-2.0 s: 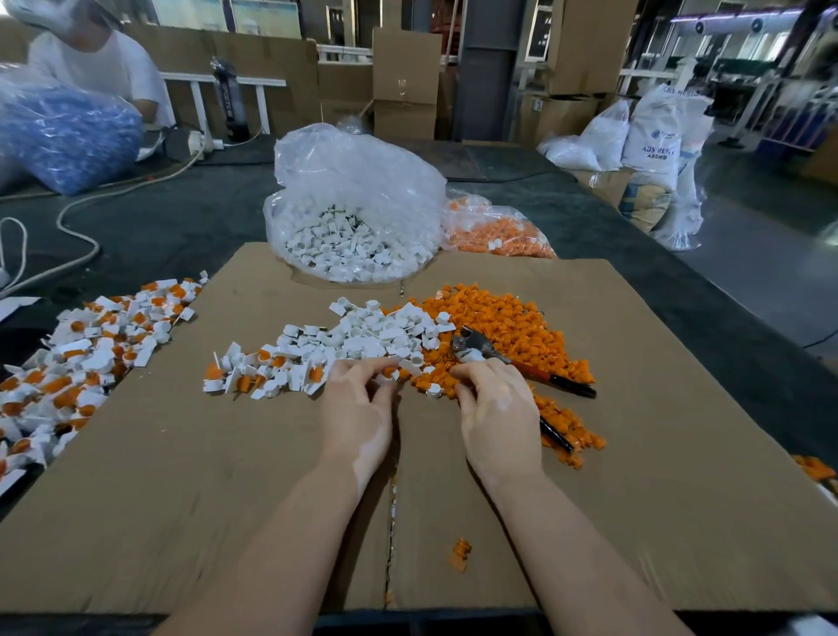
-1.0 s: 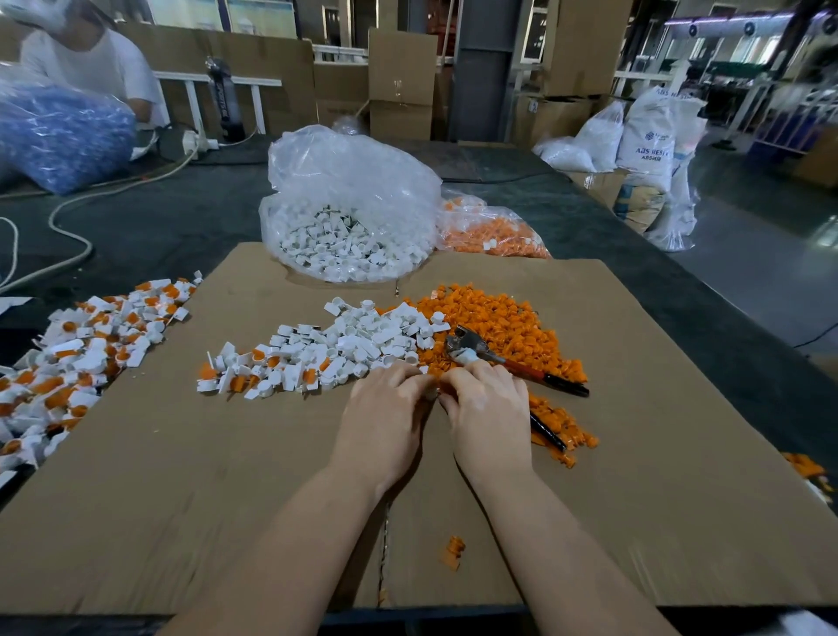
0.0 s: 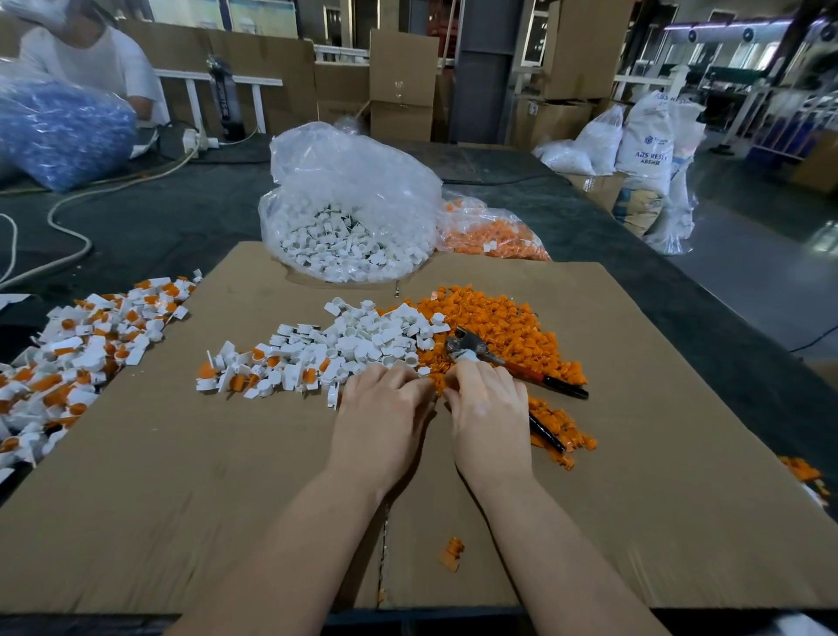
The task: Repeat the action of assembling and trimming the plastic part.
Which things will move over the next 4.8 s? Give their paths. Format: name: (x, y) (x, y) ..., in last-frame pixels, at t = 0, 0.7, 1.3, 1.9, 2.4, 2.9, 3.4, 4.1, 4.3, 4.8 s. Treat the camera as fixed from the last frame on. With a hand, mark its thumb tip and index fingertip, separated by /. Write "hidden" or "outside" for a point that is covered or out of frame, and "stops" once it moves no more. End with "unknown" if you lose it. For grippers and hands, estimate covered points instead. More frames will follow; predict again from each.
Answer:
small white plastic piece: hidden hidden hidden (412, 397) (406, 381) (413, 389) (413, 386) (410, 385) (411, 384) (416, 371)
left hand: (435, 387)/(439, 368) (415, 393)/(427, 359) (413, 371)/(414, 372) (408, 383)/(415, 372) (409, 377)/(413, 373) (417, 389)/(420, 390) (412, 387)/(417, 388) (411, 385)/(420, 382) (419, 385)/(420, 384) (421, 368)/(417, 371)
right hand: (451, 394)/(454, 392) (442, 388)/(448, 386) (440, 389)/(445, 387) (438, 394)/(440, 390) (430, 391)/(438, 395) (428, 404)/(440, 414) (418, 398)/(430, 405) (420, 398)/(416, 377) (418, 398)/(417, 375) (497, 388)/(518, 374)

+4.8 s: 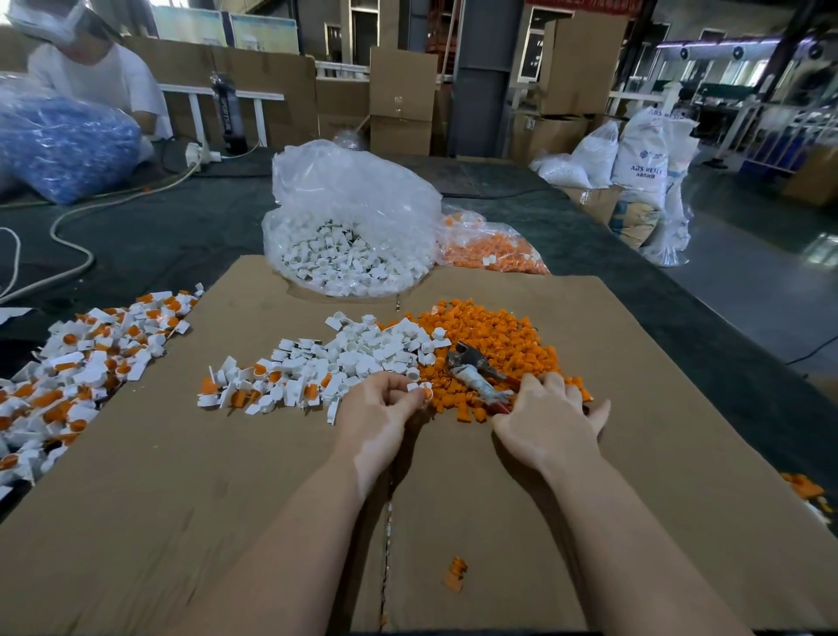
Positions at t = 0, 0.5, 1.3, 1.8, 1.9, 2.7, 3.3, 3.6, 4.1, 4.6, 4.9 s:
pliers with red and black handles: (486, 379) (494, 374) (455, 379) (445, 393) (445, 394) (434, 402) (464, 380) (481, 379) stops
small white plastic piece: (418, 387) (414, 384) (404, 377) (397, 371) (397, 372) (388, 373) (396, 380) (407, 387) (412, 397) (420, 396) hidden
small orange plastic piece: (428, 393) (424, 388) (415, 381) hidden hidden hidden (406, 385) (411, 395) (415, 407) (412, 400) hidden
left hand: (422, 384)/(418, 387) (419, 383)/(414, 387) (410, 377)/(410, 380) (398, 373)/(401, 373) (399, 375)/(402, 374) (395, 372)/(398, 377) (395, 379)/(395, 374) (396, 378)/(405, 365) (412, 411)/(418, 380) (419, 405)/(424, 386) (373, 386)/(374, 362)
right hand: (498, 404)/(519, 389) (500, 398)/(519, 364) (461, 391)/(475, 400) (449, 411)/(466, 437) (449, 412)/(464, 438) (429, 423)/(451, 431) (443, 399)/(484, 387) (460, 399)/(510, 381) (425, 405)/(420, 403) (428, 404)/(431, 401) (466, 423)/(460, 403)

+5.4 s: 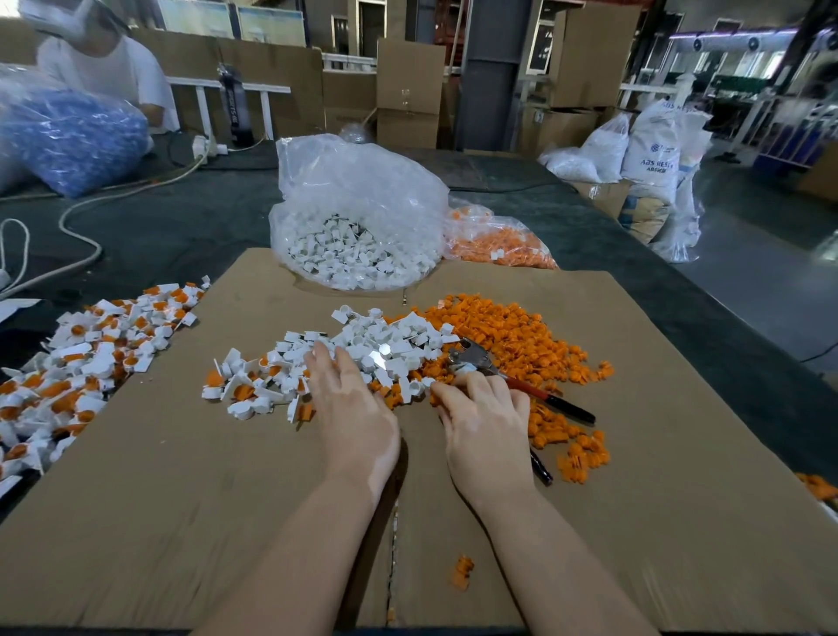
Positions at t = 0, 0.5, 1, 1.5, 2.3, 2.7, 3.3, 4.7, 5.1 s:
left hand: (369, 383)/(332, 339) (419, 391)/(427, 368) (415, 396)/(430, 379) (423, 394)/(417, 392) (415, 389)/(417, 392) (418, 396)/(422, 401) (419, 399)/(423, 406) (408, 389)/(417, 389) (419, 394)/(420, 392)
right hand: (450, 416)/(442, 390) (445, 411)/(440, 403) (452, 418)/(447, 412) (447, 408)/(449, 404) (435, 408)/(438, 401) (433, 410)/(445, 418) (433, 416)/(445, 426) (426, 410)/(423, 383) (430, 409)/(421, 388)

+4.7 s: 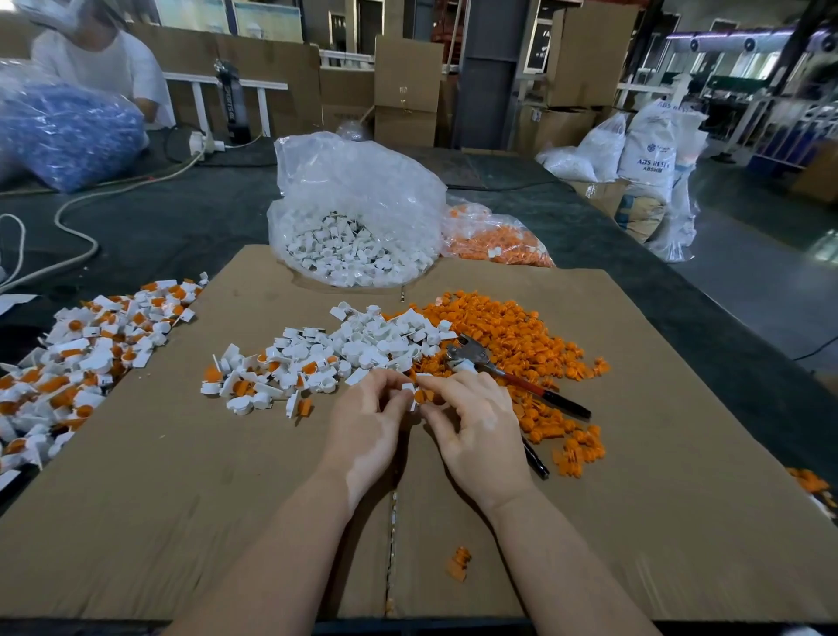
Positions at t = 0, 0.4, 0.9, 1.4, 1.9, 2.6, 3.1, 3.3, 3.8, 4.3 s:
pliers with red and black handles: (488, 368) (488, 368) (484, 373) (485, 370) (446, 387) (438, 391) (452, 383) (476, 379) (484, 367) (484, 367)
small white plastic piece: (409, 389) (409, 390) (409, 389) (404, 380) (393, 363) (390, 364) (393, 370) (405, 376) (415, 382) (421, 389)
small orange plastic piece: (420, 396) (421, 395) (419, 392) (416, 385) hidden hidden (407, 376) (415, 384) (420, 392) (422, 398)
left hand: (407, 384)/(416, 384) (417, 389)/(418, 387) (415, 387)/(413, 386) (414, 378)/(408, 377) (399, 362)/(402, 366) (396, 363)/(397, 366) (399, 368)/(397, 372) (406, 372)/(414, 363) (404, 374)/(420, 361) (431, 404)/(433, 375)
right hand: (424, 405)/(421, 379) (428, 404)/(420, 384) (484, 385)/(526, 358) (484, 385)/(516, 377) (453, 399)/(468, 426) (434, 410)/(453, 421) (438, 400)/(470, 386) (458, 395)/(502, 370) (442, 397)/(434, 372) (430, 398)/(429, 397)

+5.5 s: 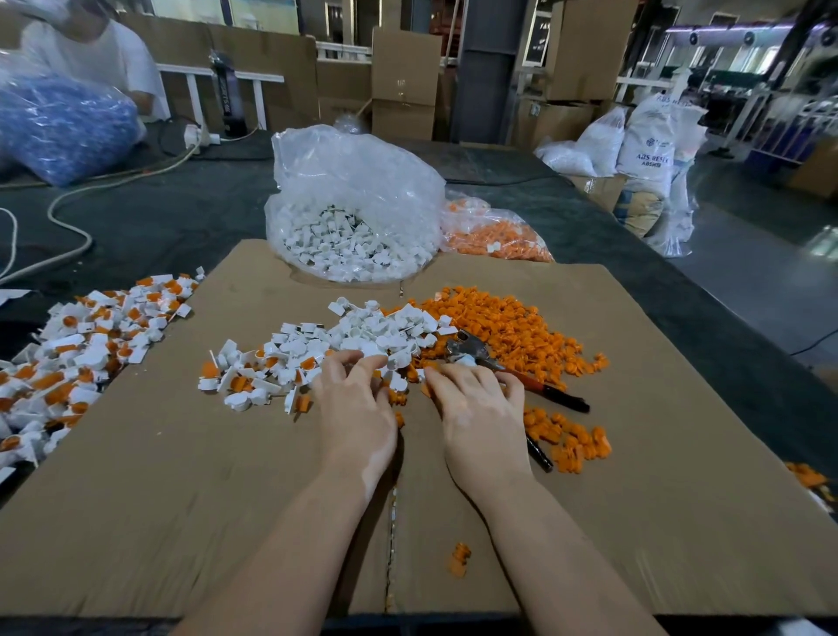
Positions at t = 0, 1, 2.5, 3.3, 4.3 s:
small white plastic piece: hidden hidden (425, 399) (399, 382) (416, 383)
left hand: (375, 380)/(380, 350) (400, 388)/(402, 366) (437, 395)/(425, 381) (392, 374)/(396, 366) (412, 386)/(431, 364)
right hand: (453, 409)/(436, 374) (455, 416)/(438, 395) (453, 401)/(446, 386) (401, 434)/(400, 424) (436, 392)/(431, 387)

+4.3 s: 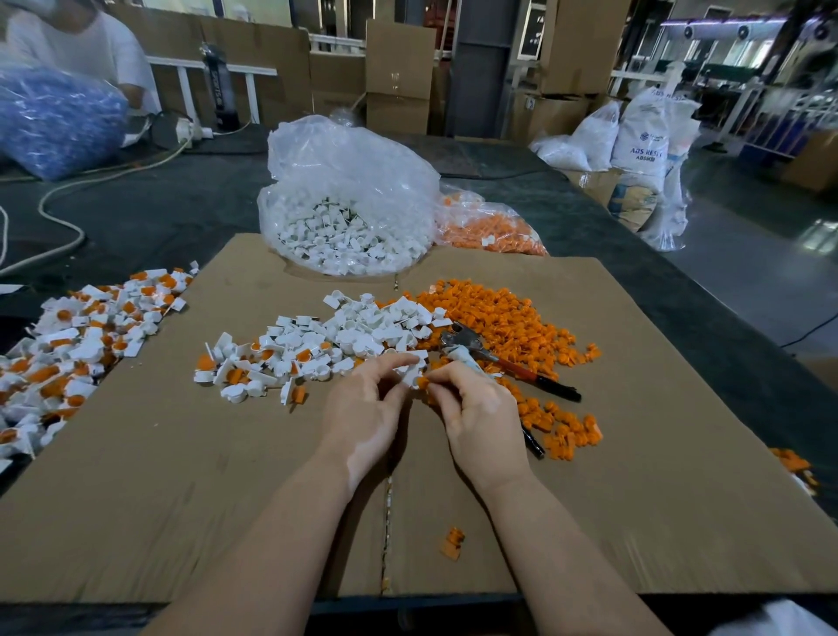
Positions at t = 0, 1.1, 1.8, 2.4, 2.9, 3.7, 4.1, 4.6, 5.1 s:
pliers with red and black handles: (482, 357) (482, 357) (482, 357) (478, 366) (455, 352) (437, 376) (436, 382) (476, 363) (483, 357)
small white plastic piece: (411, 374) (408, 377) (410, 375) (414, 368) (401, 354) (387, 351) (387, 353) (414, 364) (413, 376)
small orange plastic piece: (423, 382) (420, 381) (423, 380) (426, 373) (411, 358) hidden hidden (420, 377) (417, 385)
left hand: (407, 377)/(426, 354) (405, 374)/(416, 366) (415, 378)/(419, 371) (425, 368)/(417, 363) (407, 356)/(404, 351) (393, 355)/(391, 348) (392, 357)/(393, 348) (400, 358)/(414, 344) (408, 377)/(423, 354)
right hand: (430, 382)/(425, 377) (419, 388)/(428, 375) (424, 387)/(417, 365) (481, 382)/(506, 369) (453, 359)/(473, 371) (437, 392)/(446, 411) (433, 397)/(451, 402) (460, 376)/(502, 359) (425, 386)/(422, 381)

